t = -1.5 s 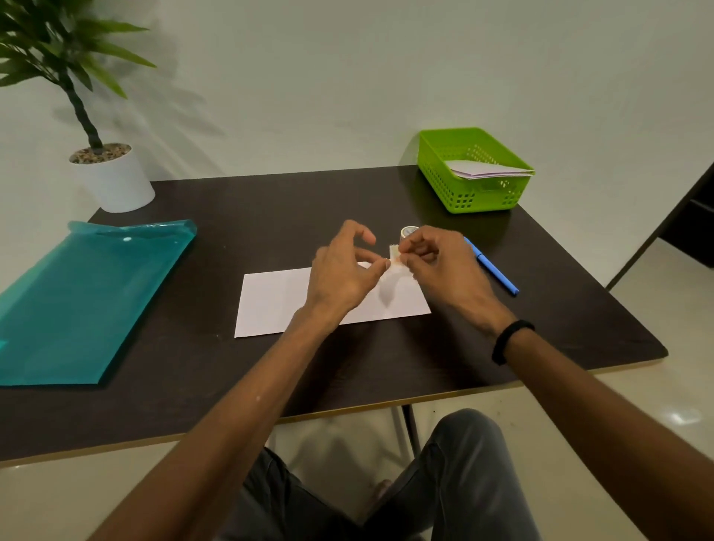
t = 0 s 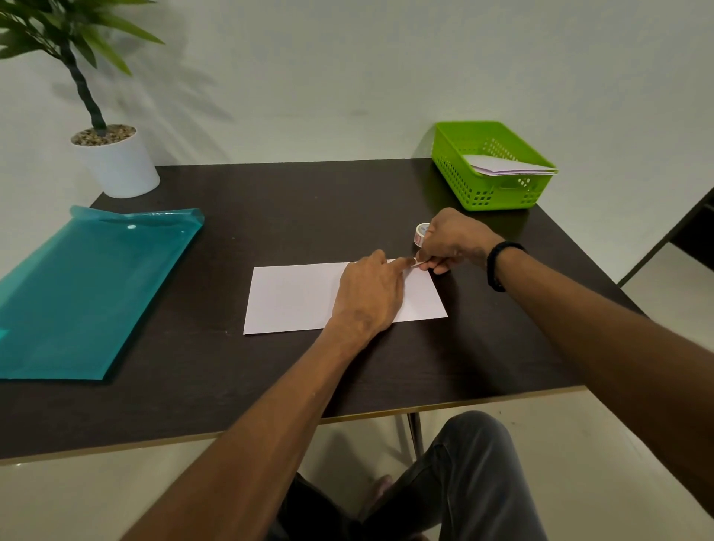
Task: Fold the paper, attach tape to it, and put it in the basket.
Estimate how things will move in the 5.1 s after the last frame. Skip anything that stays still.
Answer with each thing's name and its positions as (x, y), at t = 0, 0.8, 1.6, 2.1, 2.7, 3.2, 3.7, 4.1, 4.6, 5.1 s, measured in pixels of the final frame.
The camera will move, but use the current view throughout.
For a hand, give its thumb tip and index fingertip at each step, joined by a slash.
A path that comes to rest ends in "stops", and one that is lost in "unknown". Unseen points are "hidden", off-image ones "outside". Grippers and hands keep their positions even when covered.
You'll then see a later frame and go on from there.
folded white paper: (341, 296) (341, 296) (341, 296) (341, 296) (341, 296) (340, 295) (335, 304) (331, 315) (378, 247) (516, 112)
small piece of patterned tape: (415, 264) hidden (427, 263) (414, 293) stops
left hand: (400, 264)/(407, 249) (399, 265)/(404, 250) (398, 263)/(403, 250) (400, 263)/(399, 254) (392, 266)/(394, 261) (313, 333)/(311, 252) (309, 342)/(298, 268) (307, 319)/(284, 323) (359, 242)/(345, 238) (512, 171)/(486, 124)
right hand: (422, 258)/(426, 254) (418, 260)/(431, 262) (410, 269)/(431, 270) (412, 255)/(430, 267) (424, 292)/(433, 279) (430, 303)/(442, 291) (433, 312)/(444, 301) (431, 328)/(440, 322) (400, 328)/(401, 330) (581, 169)/(580, 164)

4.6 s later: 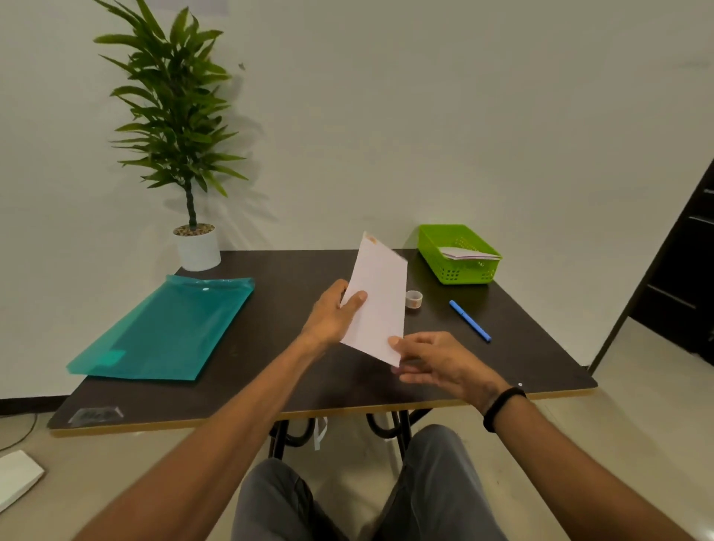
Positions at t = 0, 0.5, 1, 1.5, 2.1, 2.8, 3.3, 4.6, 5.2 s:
folded white paper: (377, 299) (461, 223) (462, 249) (461, 252) (462, 253) (462, 253) (462, 253) hidden hidden
small tape roll: (414, 299) (414, 299) (414, 299) (414, 299) (408, 283) (399, 251) stops
blue pen: (470, 320) (470, 320) (470, 320) (470, 320) (446, 302) (408, 254) stops
teal plastic folder: (170, 326) (170, 326) (170, 326) (170, 326) (170, 326) (170, 326) (170, 326) (175, 347) (183, 328)
left hand: (366, 290)/(357, 291) (456, 255)/(441, 229) (461, 249)/(453, 250) (456, 253)/(446, 252) (416, 288)/(402, 265) (405, 255)/(395, 244) (394, 273)/(392, 259) (212, 309)/(194, 296) (223, 302)/(204, 289)
right hand: (390, 340)/(392, 347) (497, 255)/(498, 252) (494, 245)/(502, 248) (488, 245)/(502, 253) (456, 314)/(458, 310) (416, 264)/(412, 262) (406, 281)/(407, 280) (218, 298)/(207, 290) (225, 290)/(224, 283)

